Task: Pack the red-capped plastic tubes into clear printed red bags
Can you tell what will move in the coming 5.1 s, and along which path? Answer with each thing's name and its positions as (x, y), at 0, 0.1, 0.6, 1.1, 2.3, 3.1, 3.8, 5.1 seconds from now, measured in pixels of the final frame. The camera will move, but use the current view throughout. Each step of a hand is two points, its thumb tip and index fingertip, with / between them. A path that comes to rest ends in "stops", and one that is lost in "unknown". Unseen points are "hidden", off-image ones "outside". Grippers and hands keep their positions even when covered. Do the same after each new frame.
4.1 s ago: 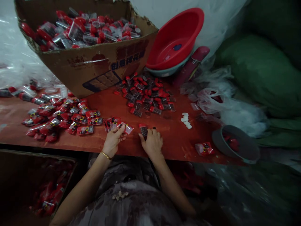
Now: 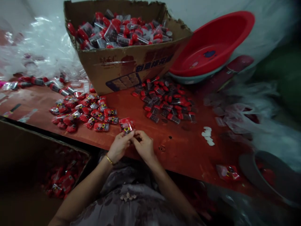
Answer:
red-capped plastic tube: (128, 128) (116, 121) hidden hidden hidden hidden hidden hidden
clear printed red bag: (127, 126) (115, 119) hidden hidden hidden hidden hidden hidden
red-capped plastic tube: hidden hidden (152, 124) (156, 124) (154, 129) (150, 143) (147, 137) (153, 131)
clear printed red bag: hidden hidden (130, 126) (136, 124) (133, 128) (137, 132) (136, 132) (144, 126)
left hand: (135, 132)/(135, 131) (123, 121)/(124, 122) (130, 124)/(130, 119) (134, 126)/(136, 121) (135, 124)/(133, 126) (141, 131)/(140, 129) (139, 128)/(143, 130) (146, 123)/(145, 122)
right hand: (130, 137)/(132, 135) (131, 133)/(134, 130) (154, 130)/(153, 122) (139, 130)/(137, 127) (152, 132)/(155, 127) (149, 147)/(149, 137) (145, 140)/(147, 132) (149, 133)/(150, 126)

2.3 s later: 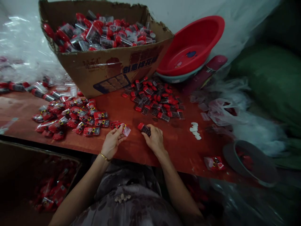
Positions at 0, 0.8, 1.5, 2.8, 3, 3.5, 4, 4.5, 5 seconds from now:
red-capped plastic tube: (144, 129) (140, 143) (137, 138) (143, 131) (145, 133) (148, 135) (146, 148) (142, 145) (135, 142)
clear printed red bag: (123, 130) (128, 133) (126, 134) (134, 127) (134, 129) (127, 134) (128, 135) (129, 135) (126, 134)
left hand: (124, 126)/(123, 128) (130, 133)/(130, 130) (129, 130)/(133, 132) (136, 124)/(135, 123) (138, 128)/(137, 127) (128, 132)/(126, 133) (130, 133)/(128, 135) (134, 137)/(132, 136) (136, 136)/(136, 136)
right hand: (143, 132)/(146, 127) (140, 148)/(139, 138) (135, 141)/(137, 133) (139, 134)/(140, 127) (138, 131)/(136, 136) (146, 137)/(149, 131) (146, 152)/(147, 143) (140, 149)/(141, 141) (134, 145)/(135, 139)

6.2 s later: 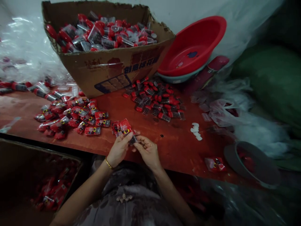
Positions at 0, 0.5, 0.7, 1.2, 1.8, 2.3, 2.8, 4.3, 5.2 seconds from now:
red-capped plastic tube: hidden (156, 112) (159, 118) (150, 133) (152, 132) (152, 132) (152, 131) (144, 138) (147, 135)
clear printed red bag: hidden (122, 129) (122, 129) (122, 129) (132, 128) (130, 133) (132, 130) (141, 131) (146, 126)
left hand: (135, 133)/(137, 133) (91, 111)/(98, 111) (93, 105)/(102, 107) (126, 131)/(126, 126) (131, 128)/(131, 120) (133, 136)/(131, 135) (132, 127)/(131, 130) (145, 137)/(145, 137) (151, 132)/(150, 134)
right hand: (135, 142)/(135, 138) (152, 115)/(154, 114) (156, 120)/(157, 116) (143, 135)/(144, 130) (134, 129)/(130, 131) (134, 134)/(131, 140) (156, 134)/(152, 129) (145, 144)/(143, 149) (147, 143)/(144, 146)

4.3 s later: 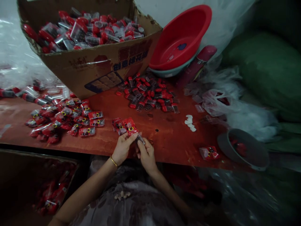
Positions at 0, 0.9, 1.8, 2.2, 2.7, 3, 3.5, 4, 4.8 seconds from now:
clear printed red bag: (131, 127) (134, 122) (134, 125) (140, 130) (141, 131) (141, 132) (137, 132) (136, 130) (136, 129)
left hand: (137, 134)/(138, 134) (142, 128)/(142, 130) (141, 133)/(143, 133) (139, 136)/(141, 132) (138, 136)/(142, 131) (136, 137)/(140, 131) (134, 138)/(138, 132) (137, 136)/(137, 129) (137, 136)/(137, 132)
right hand: (138, 140)/(137, 145) (140, 139)/(138, 142) (140, 139)/(136, 139) (143, 134)/(139, 132) (143, 134)/(140, 135) (143, 134)/(140, 135) (134, 138)/(136, 135) (135, 137)/(135, 135) (142, 134)/(139, 135)

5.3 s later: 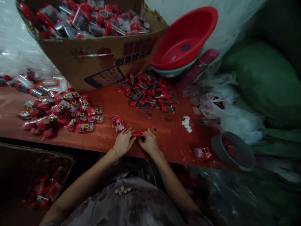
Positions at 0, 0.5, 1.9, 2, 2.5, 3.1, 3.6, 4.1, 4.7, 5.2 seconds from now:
red-capped plastic tube: (137, 134) (60, 104) hidden hidden hidden hidden hidden hidden hidden hidden
clear printed red bag: (138, 134) (60, 104) hidden hidden hidden hidden hidden hidden hidden hidden
red-capped plastic tube: hidden hidden (140, 114) (140, 114) (140, 114) (140, 114) (140, 114) (136, 122) (140, 136) (135, 136)
bunch of red-capped tubes: (139, 100) (140, 98) (151, 113) stops
left hand: (136, 137)/(137, 135) (66, 103)/(52, 100) (119, 119)/(119, 121) (118, 118)/(118, 120) (118, 120)/(119, 120) (126, 125)/(125, 123) (121, 121)/(119, 122) (120, 122)/(119, 125) (123, 123)/(122, 127) (128, 129)/(126, 129)
right hand: (139, 136)/(137, 137) (133, 102)/(136, 95) (123, 128)/(124, 123) (123, 127)/(124, 122) (123, 127)/(125, 121) (129, 124)/(128, 131) (129, 121)/(127, 121) (136, 124)/(138, 119) (140, 140)/(142, 133) (136, 141)/(138, 136)

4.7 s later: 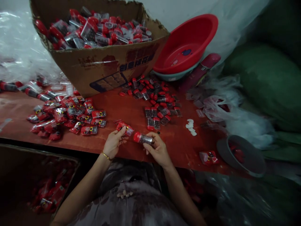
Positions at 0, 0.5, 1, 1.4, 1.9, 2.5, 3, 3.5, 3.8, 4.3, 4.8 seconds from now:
red-capped plastic tube: (143, 139) (138, 139) (134, 136) (130, 136) (121, 130) hidden hidden hidden hidden hidden hidden
clear printed red bag: (126, 129) (126, 130) (124, 128) (125, 130) (118, 127) hidden hidden hidden hidden hidden hidden
red-capped plastic tube: (150, 124) (150, 124) (150, 124) (150, 124) (150, 124) (146, 129) (148, 131) (148, 131) (147, 131) (150, 140) (141, 142)
clear printed red bag: hidden hidden hidden hidden hidden (123, 128) (129, 126) (129, 131) (128, 129) (130, 128) (132, 132)
left hand: (127, 127)/(126, 131) (132, 132)/(130, 132) (133, 131)/(132, 132) (133, 133)/(135, 138) (122, 128)/(124, 129) (125, 130)/(125, 124) (127, 126)/(128, 122) (131, 133)/(128, 133) (130, 129)/(126, 132) (131, 126)/(127, 131) (134, 129)/(130, 133)
right hand: (144, 143)/(146, 137) (140, 144)/(142, 139) (135, 140)/(134, 139) (134, 140)/(130, 144) (129, 135)/(127, 140) (147, 133)/(147, 126) (132, 131)/(131, 129) (133, 132)/(131, 137) (152, 131)/(143, 125) (149, 142)/(146, 134) (142, 147)/(141, 135)

